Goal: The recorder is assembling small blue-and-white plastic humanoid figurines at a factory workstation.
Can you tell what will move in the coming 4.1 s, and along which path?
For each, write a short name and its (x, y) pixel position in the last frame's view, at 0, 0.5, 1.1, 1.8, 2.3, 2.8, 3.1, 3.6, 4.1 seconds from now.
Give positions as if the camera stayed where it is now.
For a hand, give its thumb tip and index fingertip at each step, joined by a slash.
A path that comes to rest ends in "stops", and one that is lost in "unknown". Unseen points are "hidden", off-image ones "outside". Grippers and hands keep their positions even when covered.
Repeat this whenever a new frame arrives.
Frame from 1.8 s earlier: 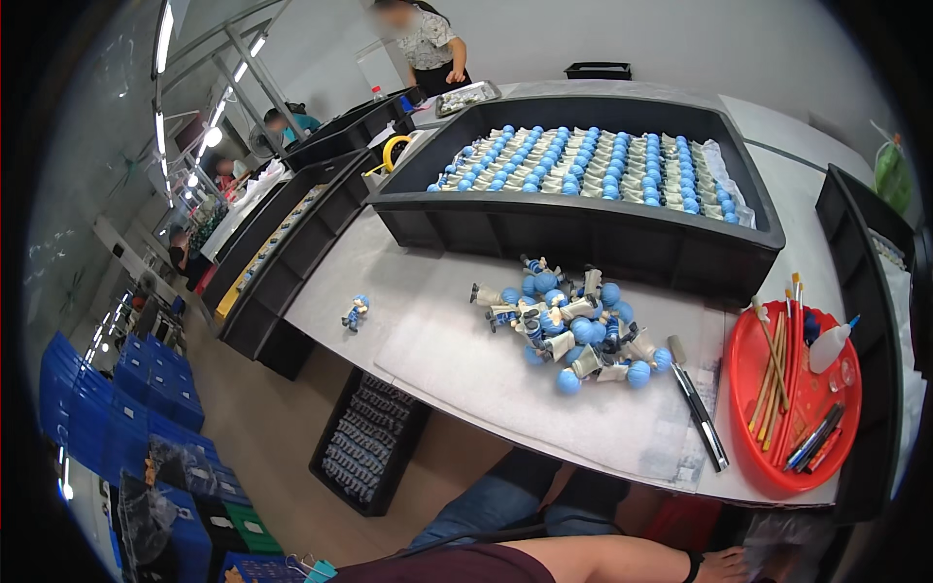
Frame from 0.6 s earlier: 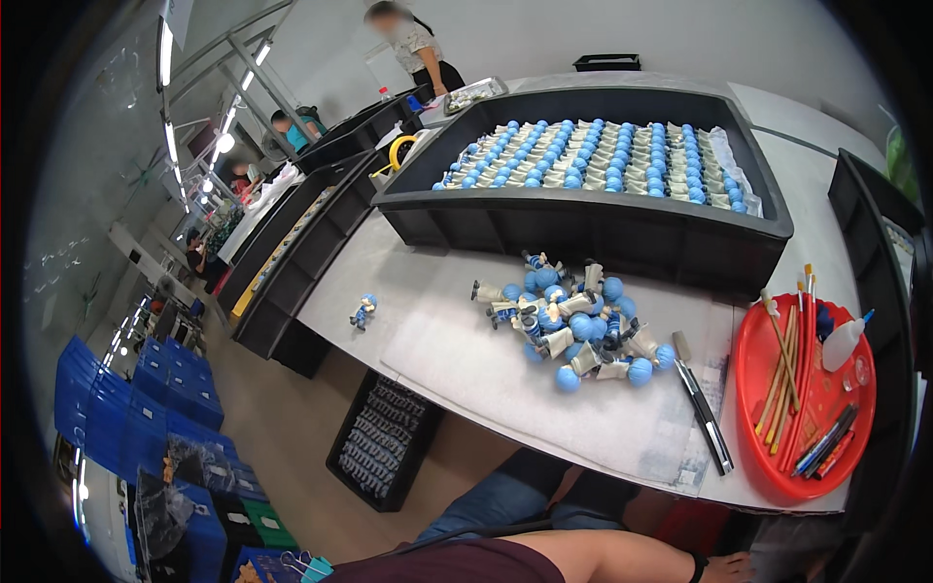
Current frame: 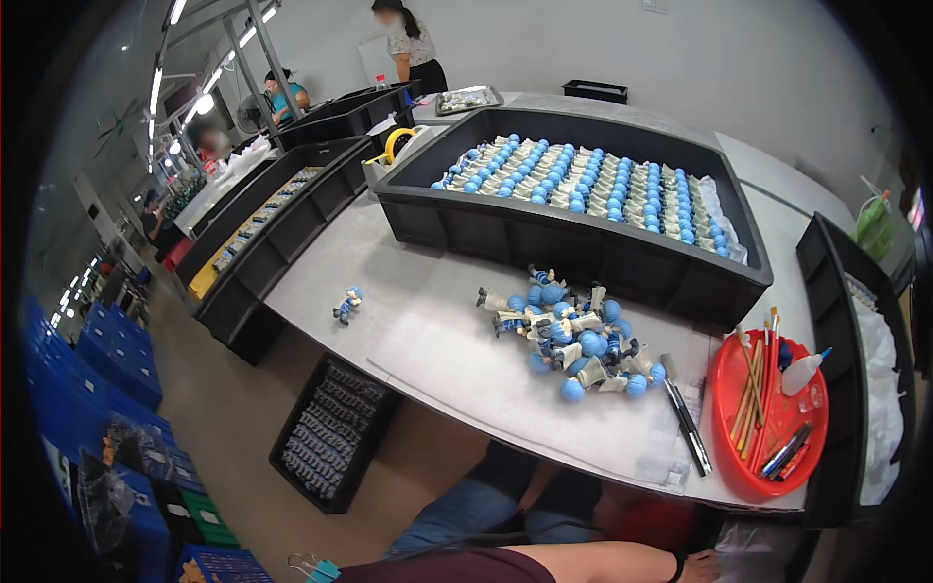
left hand: outside/(717, 576) (647, 536)/(648, 525) (533, 532)/(588, 563) (517, 531)/(541, 535) (559, 551)/(594, 579) (609, 544)/(628, 579) (610, 549)/(632, 579) (516, 533)/(566, 567) (522, 531)/(576, 562)
right hand: outside/(775, 582) (709, 571)/(727, 553) (495, 553)/(439, 508) (504, 533)/(446, 500) (488, 537)/(431, 506) (479, 532)/(423, 506) (482, 529)/(430, 503) (478, 524)/(431, 499) (488, 524)/(442, 496)

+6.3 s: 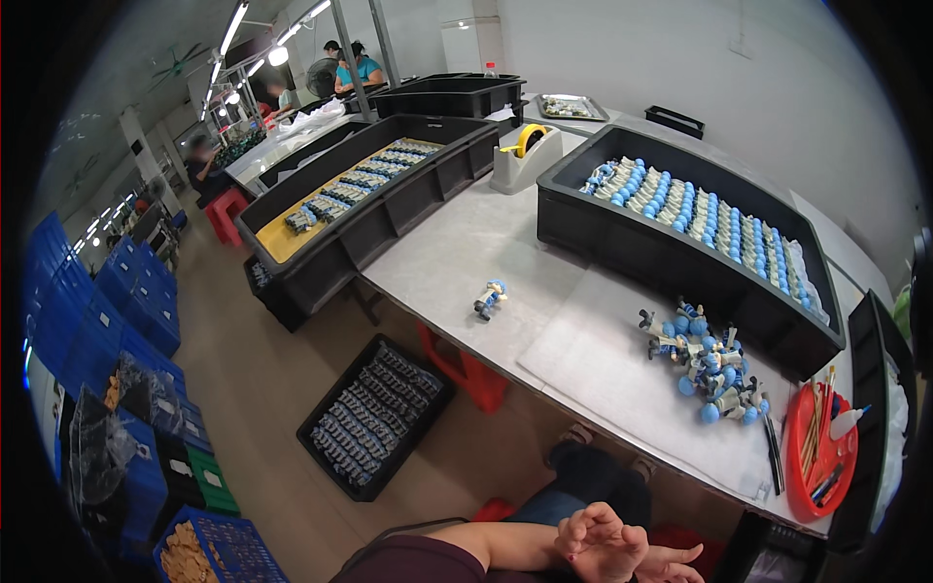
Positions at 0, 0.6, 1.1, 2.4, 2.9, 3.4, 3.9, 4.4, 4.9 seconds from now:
left hand: (652, 534)/(669, 568) (650, 537)/(669, 571) (699, 556)/outside (690, 553)/outside (693, 554)/outside (693, 553)/outside (691, 551)/outside (690, 552)/outside (697, 544)/outside
right hand: (634, 528)/(587, 511) (633, 527)/(587, 510) (626, 535)/(577, 514) (614, 533)/(560, 515) stops

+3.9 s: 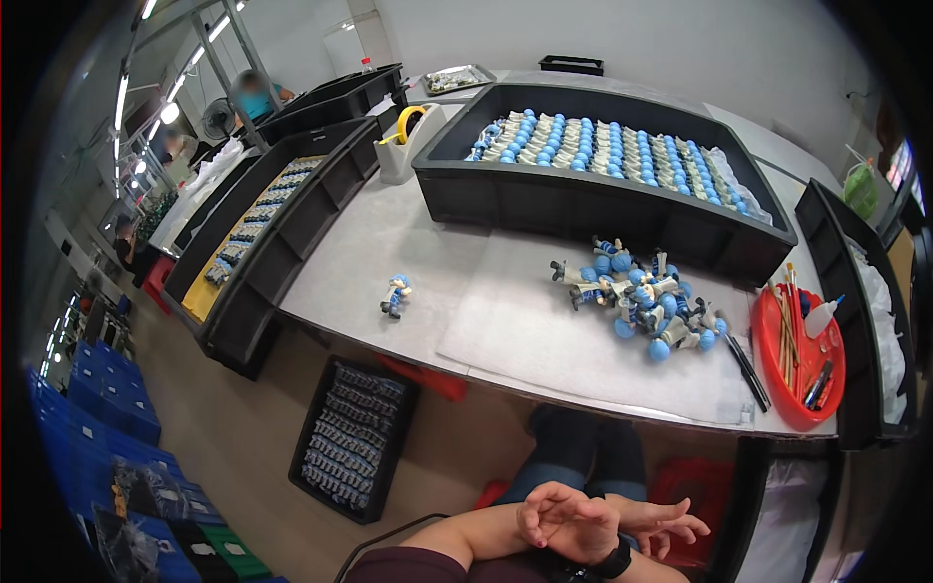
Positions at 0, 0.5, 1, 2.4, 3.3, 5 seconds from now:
right hand: (589, 502)/(528, 498) (591, 503)/(530, 499) (591, 499)/(531, 493) (593, 489)/(537, 484) (588, 483)/(538, 475) (583, 480)/(534, 479)

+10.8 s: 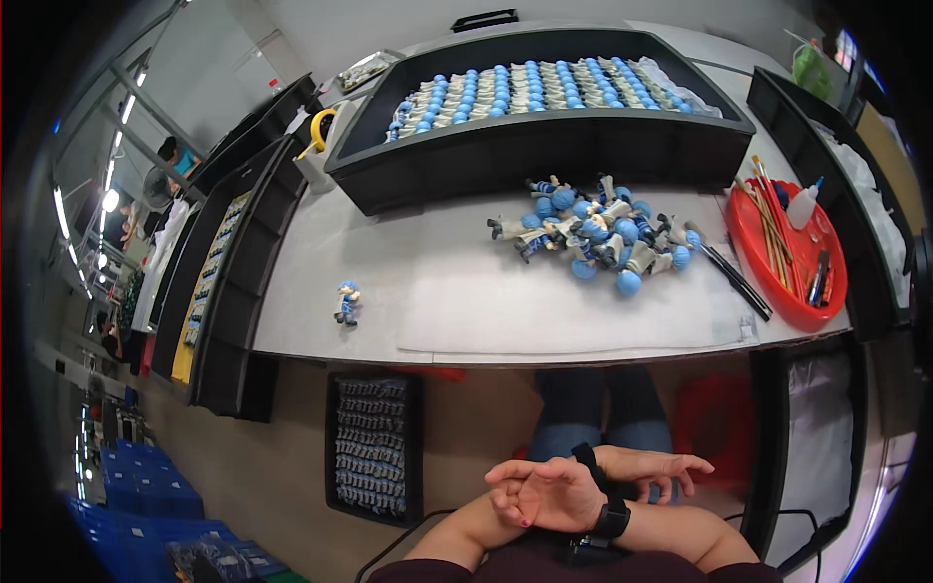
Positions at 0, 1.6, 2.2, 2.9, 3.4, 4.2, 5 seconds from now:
left hand: (686, 459)/(711, 472) (668, 446)/(708, 462) (619, 390)/(683, 416) (663, 509)/(738, 465) (629, 415)/(641, 403) (629, 244)/(618, 211) (580, 318)/(577, 275)
right hand: (547, 463)/(489, 477) (543, 472)/(490, 484) (493, 538)/(491, 528) (529, 513)/(527, 508) (573, 467)/(563, 462) (644, 300)/(648, 257) (600, 355)/(607, 327)

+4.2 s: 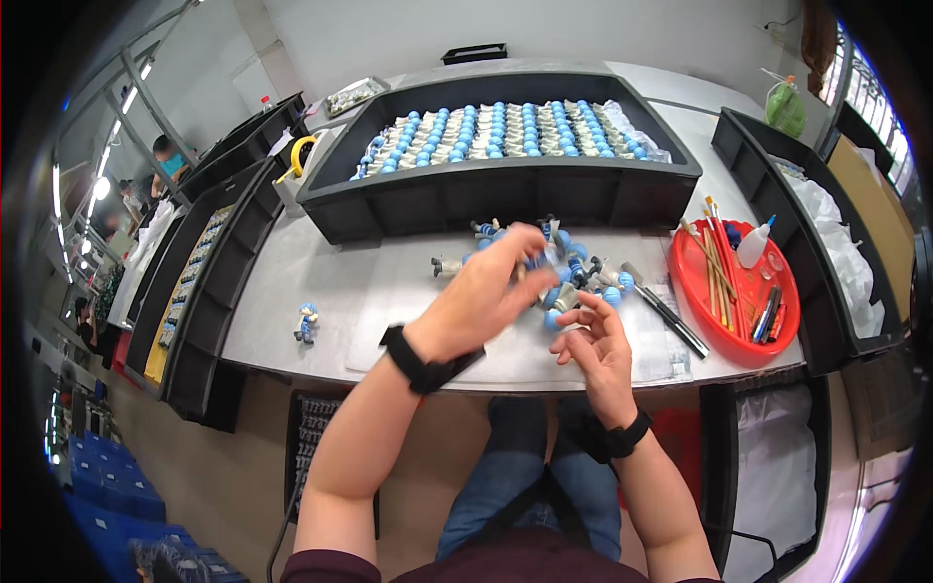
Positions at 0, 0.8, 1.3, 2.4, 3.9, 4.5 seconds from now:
blue-haired plastic figurine: hidden (516, 352) (509, 344) (497, 343) (326, 324) (326, 324)
left hand: (551, 284)/(544, 253) (505, 351)/(508, 311) (494, 337)/(504, 305) (508, 359)/(502, 305) (487, 309)/(500, 278) (517, 302)/(528, 285)
right hand: (568, 336)/(577, 296) (525, 386)/(533, 360) (521, 386)/(530, 351) (530, 386)/(538, 357) (502, 395)/(503, 369) (509, 398)/(515, 377)

